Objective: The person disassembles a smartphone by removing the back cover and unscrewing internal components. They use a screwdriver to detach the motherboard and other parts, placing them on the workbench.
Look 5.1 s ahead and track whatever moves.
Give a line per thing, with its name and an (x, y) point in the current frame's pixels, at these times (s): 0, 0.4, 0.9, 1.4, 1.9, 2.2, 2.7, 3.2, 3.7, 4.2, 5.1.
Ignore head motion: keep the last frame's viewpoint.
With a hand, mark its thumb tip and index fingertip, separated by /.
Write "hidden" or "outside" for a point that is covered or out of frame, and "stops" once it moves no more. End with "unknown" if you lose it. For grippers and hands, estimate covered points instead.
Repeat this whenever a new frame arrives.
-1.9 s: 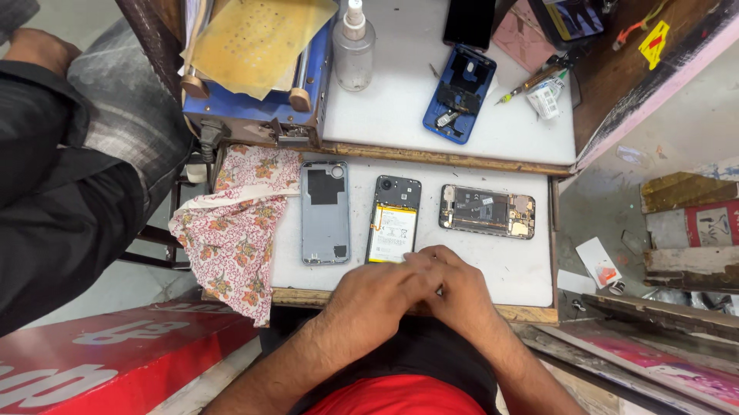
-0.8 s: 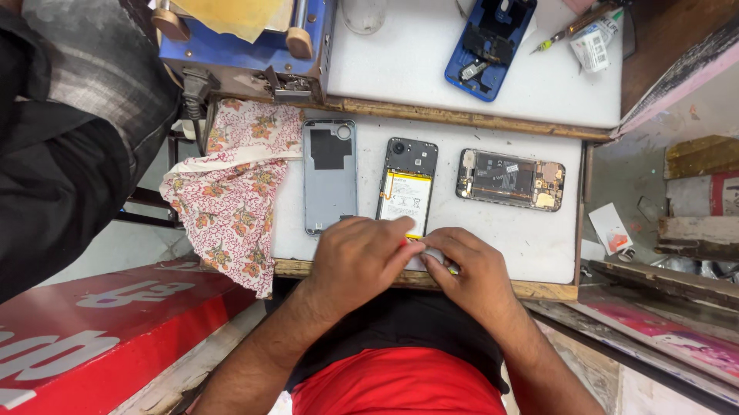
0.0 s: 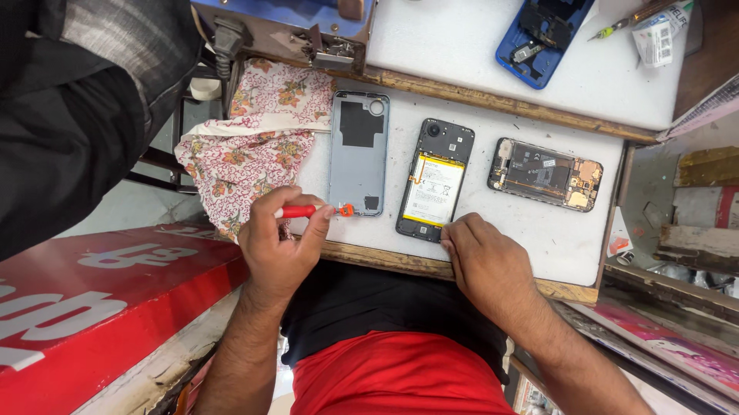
red and cream screwdriver with orange magnetizer: (309, 211) (309, 213) (328, 222) (327, 225) (296, 221) (344, 237) (378, 219) (366, 218) (350, 216) (332, 207) (300, 189)
small black phone speaker cover: (421, 231) (421, 231) (421, 231) (421, 231) (421, 231) (421, 231) (421, 231) (435, 222) (455, 221) (453, 221) (452, 212)
left hand: (326, 206)/(295, 191) (324, 206)/(293, 192) (344, 218)/(312, 198) (341, 221)/(306, 202) (310, 221)/(267, 196) (346, 223)/(343, 196) (403, 240)/(407, 217) (393, 228)/(395, 211) (381, 225)/(386, 206) (312, 186)/(297, 143) (399, 233)/(401, 216)
right hand: (445, 241)/(450, 233) (450, 235)/(455, 232) (442, 237)/(447, 226) (424, 224)/(428, 218) (451, 214)/(441, 195) (428, 247)/(427, 222) (429, 244)/(429, 223) (453, 231)/(448, 223) (471, 230)/(467, 215) (469, 227)/(463, 213) (473, 223)/(466, 212)

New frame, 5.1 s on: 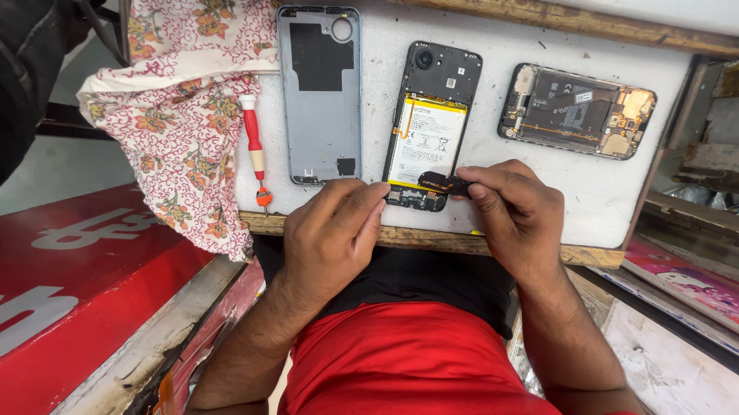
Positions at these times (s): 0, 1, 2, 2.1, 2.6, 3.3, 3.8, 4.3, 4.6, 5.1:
small black phone speaker cover: (445, 183) (432, 181) (426, 182) (425, 181) (421, 188) (417, 191) (409, 196) (409, 206) stops
left hand: (380, 202)/(381, 182) (406, 200)/(409, 173) (394, 192)/(394, 179) (393, 192)/(393, 178) (388, 193)/(390, 180) (388, 193)/(390, 178) (385, 196)/(383, 181) stops
right hand: (471, 184)/(464, 170) (457, 193)/(457, 179) (455, 194)/(452, 180) (456, 193)/(455, 178) (457, 193)/(455, 179) (447, 194)/(444, 186) (443, 202)/(442, 194) stops

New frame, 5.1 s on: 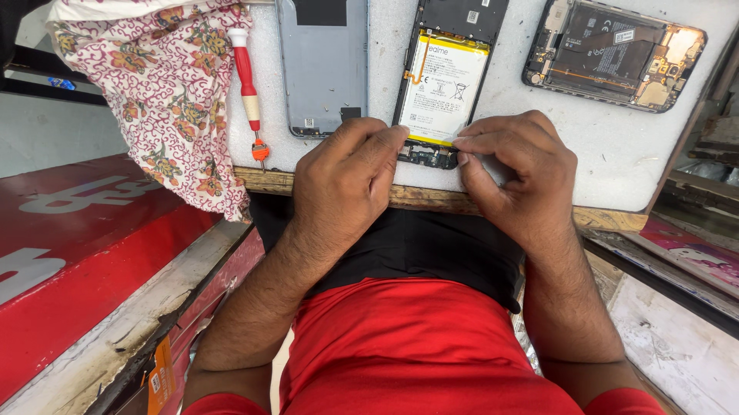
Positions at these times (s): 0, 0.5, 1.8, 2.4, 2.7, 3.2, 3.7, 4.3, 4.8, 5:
right hand: (465, 151)/(463, 144) (461, 157)/(461, 149) (464, 154)/(463, 145) (460, 158)/(461, 147) (456, 172)/(458, 155) (462, 152)/(464, 143) (462, 151)/(463, 141) (464, 154)/(465, 136) (470, 151)/(471, 127) (472, 154)/(473, 126)

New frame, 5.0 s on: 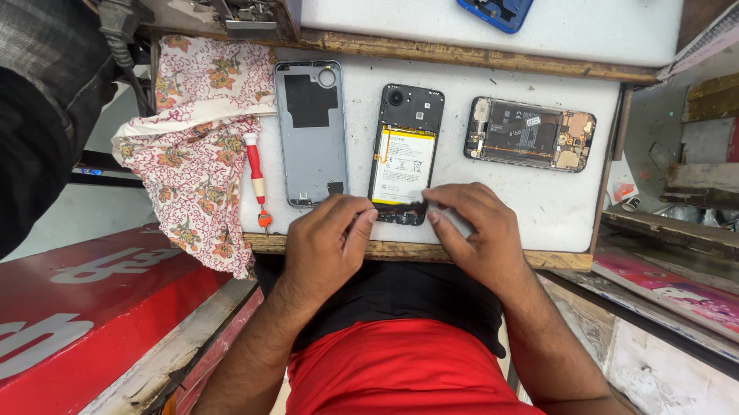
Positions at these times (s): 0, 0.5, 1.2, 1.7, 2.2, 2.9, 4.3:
red and cream screwdriver with orange magnetizer: (256, 180) (256, 180) (359, 122) (371, 101) hidden hidden hidden
small black phone speaker cover: (400, 210) (455, 193) (476, 193) stops
left hand: (372, 213)/(368, 207) (290, 185)/(275, 167) (372, 123)/(342, 83) (385, 104)/(366, 60) (405, 112)/(408, 74) (403, 109)/(396, 73) (393, 115)/(396, 73)
right hand: (432, 217)/(429, 196) (488, 188)/(479, 173) (395, 217)/(385, 189) (396, 216)/(388, 190) (397, 218)/(388, 192) (529, 197)/(527, 188) (515, 196)/(509, 190)

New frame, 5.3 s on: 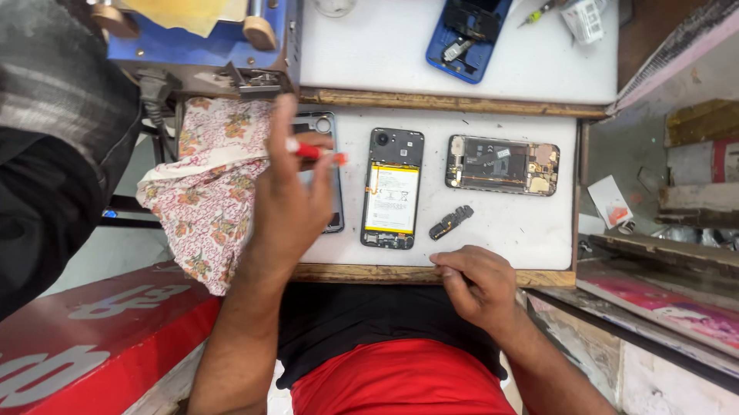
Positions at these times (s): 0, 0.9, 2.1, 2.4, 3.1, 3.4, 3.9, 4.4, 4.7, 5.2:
red and cream screwdriver with orange magnetizer: (314, 153) (380, 145) (348, 134) (341, 136) (278, 178) (289, 178) (342, 169) (371, 136) (379, 124) (382, 120)
left hand: (332, 156)/(289, 103) (365, 159)/(362, 146) (361, 135)/(339, 113) (351, 136)/(332, 119) (284, 176)/(275, 166) (303, 175)/(289, 169) (355, 171)/(318, 133) (389, 139)/(369, 106) (396, 126)/(375, 82) (396, 123)/(383, 87)
right hand: (451, 263)/(440, 256) (489, 241)/(482, 230) (397, 297)/(389, 290) (396, 297)/(388, 290) (390, 298)/(382, 290) (392, 295)/(384, 288) (403, 296)/(393, 290) stops

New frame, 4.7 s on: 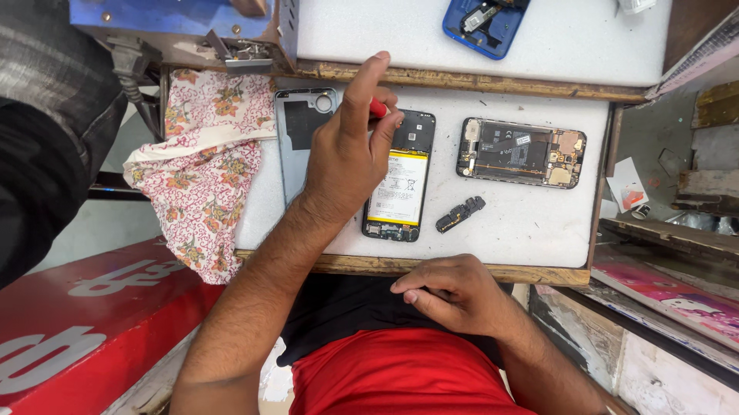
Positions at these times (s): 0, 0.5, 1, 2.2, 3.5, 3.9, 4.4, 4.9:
red and cream screwdriver with orange magnetizer: (382, 112) (385, 107) (386, 104) hidden (403, 97) (398, 99) (390, 101) (383, 104)
left hand: (400, 114)/(379, 65) (401, 110)/(387, 70) (402, 107)/(388, 68) (416, 116)/(423, 75) (406, 102)/(415, 62) (411, 101)/(411, 70) (414, 113)/(415, 76) (409, 102)/(384, 68)
right hand: (409, 295)/(399, 290) (406, 294)/(395, 289) (405, 293)/(394, 287) (409, 288)/(397, 281) (421, 132)/(421, 113) (422, 132)/(420, 116) (420, 136)/(418, 125) (413, 134)/(415, 119)

